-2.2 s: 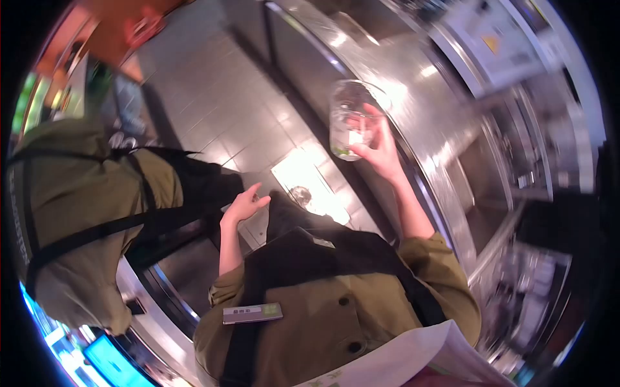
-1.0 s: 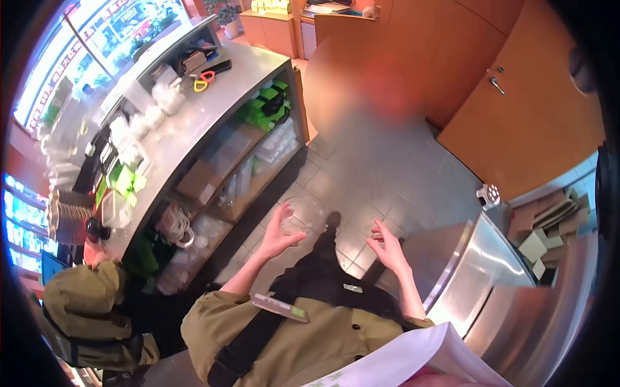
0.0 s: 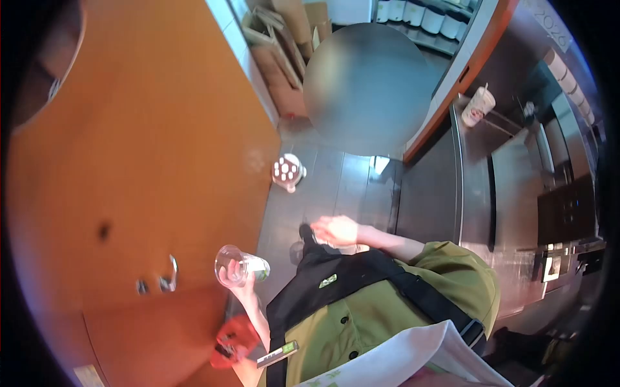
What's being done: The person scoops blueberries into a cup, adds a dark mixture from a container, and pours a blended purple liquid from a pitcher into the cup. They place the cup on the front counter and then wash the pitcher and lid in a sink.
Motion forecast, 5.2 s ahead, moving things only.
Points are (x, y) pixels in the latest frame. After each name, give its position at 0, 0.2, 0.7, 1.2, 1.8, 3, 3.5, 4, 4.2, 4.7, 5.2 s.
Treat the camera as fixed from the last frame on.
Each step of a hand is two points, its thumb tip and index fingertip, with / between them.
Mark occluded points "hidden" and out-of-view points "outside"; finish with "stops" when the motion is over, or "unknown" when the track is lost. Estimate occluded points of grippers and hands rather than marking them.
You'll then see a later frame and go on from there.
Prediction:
clear plastic cup: (241, 266) (239, 151) (377, 32) outside (484, 17) (552, 72) (561, 75) (563, 79) stops
left hand: (253, 273)/(221, 267) (249, 156)/(219, 146) (380, 37)/(365, 25) outside (484, 18)/(482, 14) (553, 73)/(550, 67) (562, 78)/(559, 71) (565, 83)/(561, 76) (565, 85)/(561, 78) stops
right hand: (320, 237)/(315, 229) (332, 162)/(330, 153) (393, 61)/(396, 59) (423, 16)/(424, 15) (491, 31)/(492, 34) (561, 87)/(561, 88) (567, 89)/(567, 90) stops

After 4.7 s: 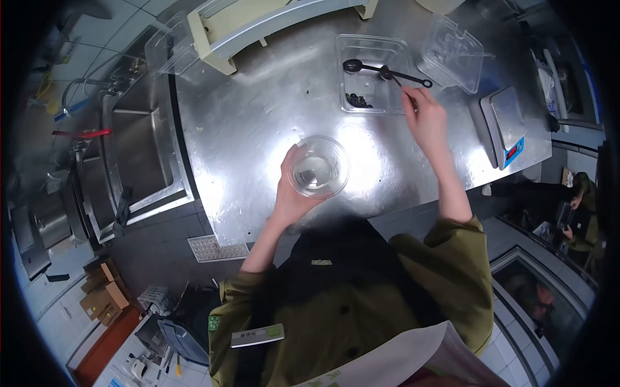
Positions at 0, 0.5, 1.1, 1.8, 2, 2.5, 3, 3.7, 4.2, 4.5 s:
clear plastic cup: (317, 167) (336, 142) (325, 125) (320, 107) (328, 105) (315, 129) stops
dark brown slotted spoon: (400, 85) (401, 74) (387, 89) (404, 90) (396, 93) (396, 99) (383, 89) (405, 104) (391, 105) (392, 94)
clear square container of dark mixture: (374, 74) (374, 74) (374, 74) (374, 74) (374, 74) (374, 74) (374, 73) (391, 66) (388, 65) (392, 69)
left hand: (331, 194)/(292, 146) (342, 169)/(322, 116) (328, 153)/(309, 99) (320, 139)/(307, 79) (327, 135)/(314, 76) (323, 159)/(287, 108) (347, 67)/(340, 71) (365, 63)/(356, 71) (370, 54)/(359, 61) (375, 61)/(364, 67)
right hand: (404, 98)/(403, 91) (423, 99)/(418, 93) (422, 105)/(417, 103) (441, 94)/(435, 94) (444, 100)/(438, 98) (417, 113)/(415, 110) (403, 104)/(401, 99) (421, 125)/(419, 121) (419, 116)/(411, 113) (419, 109)/(411, 106)

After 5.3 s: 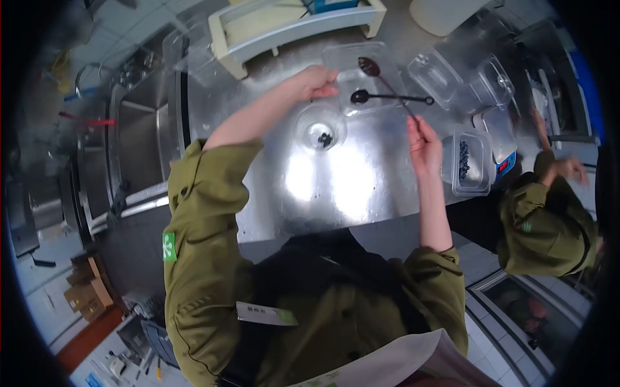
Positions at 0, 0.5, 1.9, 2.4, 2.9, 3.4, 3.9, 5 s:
clear plastic cup: (321, 130) (321, 130) (368, 168) stops
dark brown slotted spoon: (392, 90) (355, 148) (349, 99) stops
left hand: (339, 68)/(337, 74) (276, 88)/(284, 90) (379, 191)/(356, 158) (318, 213)/(286, 200) (253, 233)/(230, 224) outside outside outside
right hand: (427, 123)/(418, 117) (387, 175)/(382, 168) (416, 237)/(422, 231) (411, 234)/(415, 227) (378, 239)/(377, 231) (385, 256)/(386, 250) (374, 264)/(374, 259) (353, 269)/(353, 262)

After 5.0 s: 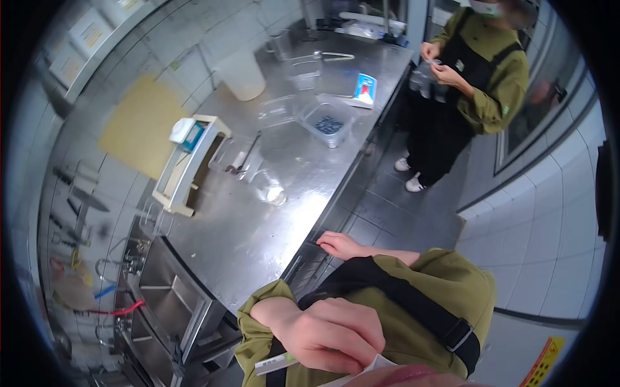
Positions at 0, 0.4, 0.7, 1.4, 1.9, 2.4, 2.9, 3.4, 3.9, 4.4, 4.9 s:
left hand: (358, 369)/(366, 363) (353, 356)/(365, 349) (350, 351)/(365, 345) (364, 347)/(376, 338) (384, 331)/(399, 327) (361, 351)/(375, 347) (361, 358)/(374, 355) (361, 359)/(373, 356) (355, 362)/(365, 358) (398, 369)/(411, 362) (419, 364)/(430, 358)
right hand: (323, 246)/(319, 243) (320, 243)/(317, 241) (320, 242)/(316, 240) (322, 240)/(318, 237) (325, 237)/(322, 235) (328, 241)/(324, 239) (326, 243)/(323, 241) (327, 246)/(325, 245) (328, 252)/(326, 250) (329, 257)/(328, 254) (328, 262)/(326, 258)

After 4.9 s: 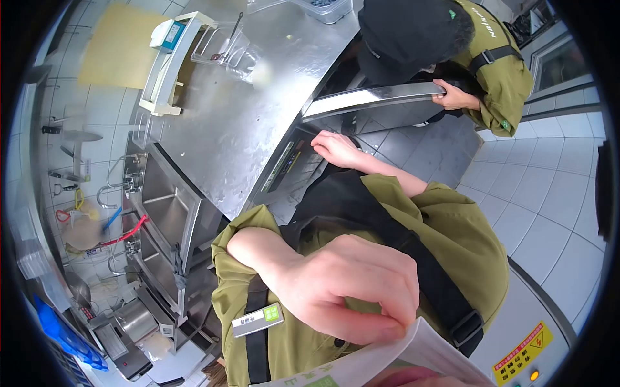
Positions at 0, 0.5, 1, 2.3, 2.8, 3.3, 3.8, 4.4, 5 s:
black long-handled spoon: (232, 34) (232, 34) (232, 34) (232, 34) (232, 34) (232, 34) (232, 34) (227, 37) (220, 34)
left hand: (388, 331)/(406, 328) (328, 340)/(344, 339) (270, 352)/(278, 354) (143, 157)/(149, 145) outside outside (114, 120)/(117, 112) (106, 135)/(117, 125) (113, 113)/(125, 105)
right hand: (317, 148)/(316, 144) (321, 151)/(318, 149) (319, 154)/(318, 151) (285, 97)/(281, 97) (290, 55)/(284, 55) (274, 53)/(269, 52) (247, 35)/(245, 36) (227, 23)/(231, 18) (225, 25)/(226, 24)

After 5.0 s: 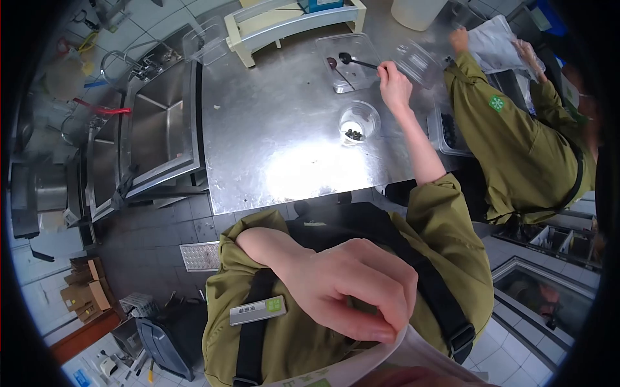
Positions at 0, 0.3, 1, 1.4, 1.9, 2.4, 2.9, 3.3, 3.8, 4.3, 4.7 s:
clear plastic cup: (357, 124) (357, 124) (357, 124) (357, 124) (357, 124) (357, 124) (357, 124) (357, 124) (358, 124) (347, 134) (335, 135)
black long-handled spoon: (367, 65) (375, 69) (366, 68) (368, 67) (367, 68) (370, 66) (372, 68) (383, 69) (419, 89) (405, 113) (403, 114)
left hand: (384, 339)/(394, 337) (384, 349)/(397, 344) (375, 325)/(398, 318) (335, 225)/(354, 229) (322, 137)/(334, 143) (319, 142)/(330, 148) (323, 146)/(330, 146) (342, 147)/(330, 127) (368, 145)/(339, 113) (363, 155)/(332, 125) (351, 154)/(317, 127)
right hand: (382, 69)/(384, 68) (388, 77)/(388, 74) (365, 70)/(370, 70) (377, 71)/(390, 74) (376, 71)/(380, 67) (384, 69)/(385, 68) (391, 72)/(390, 70) (403, 77)/(401, 76) (467, 127)/(461, 120) (448, 135)/(439, 131) (444, 133)/(436, 130)

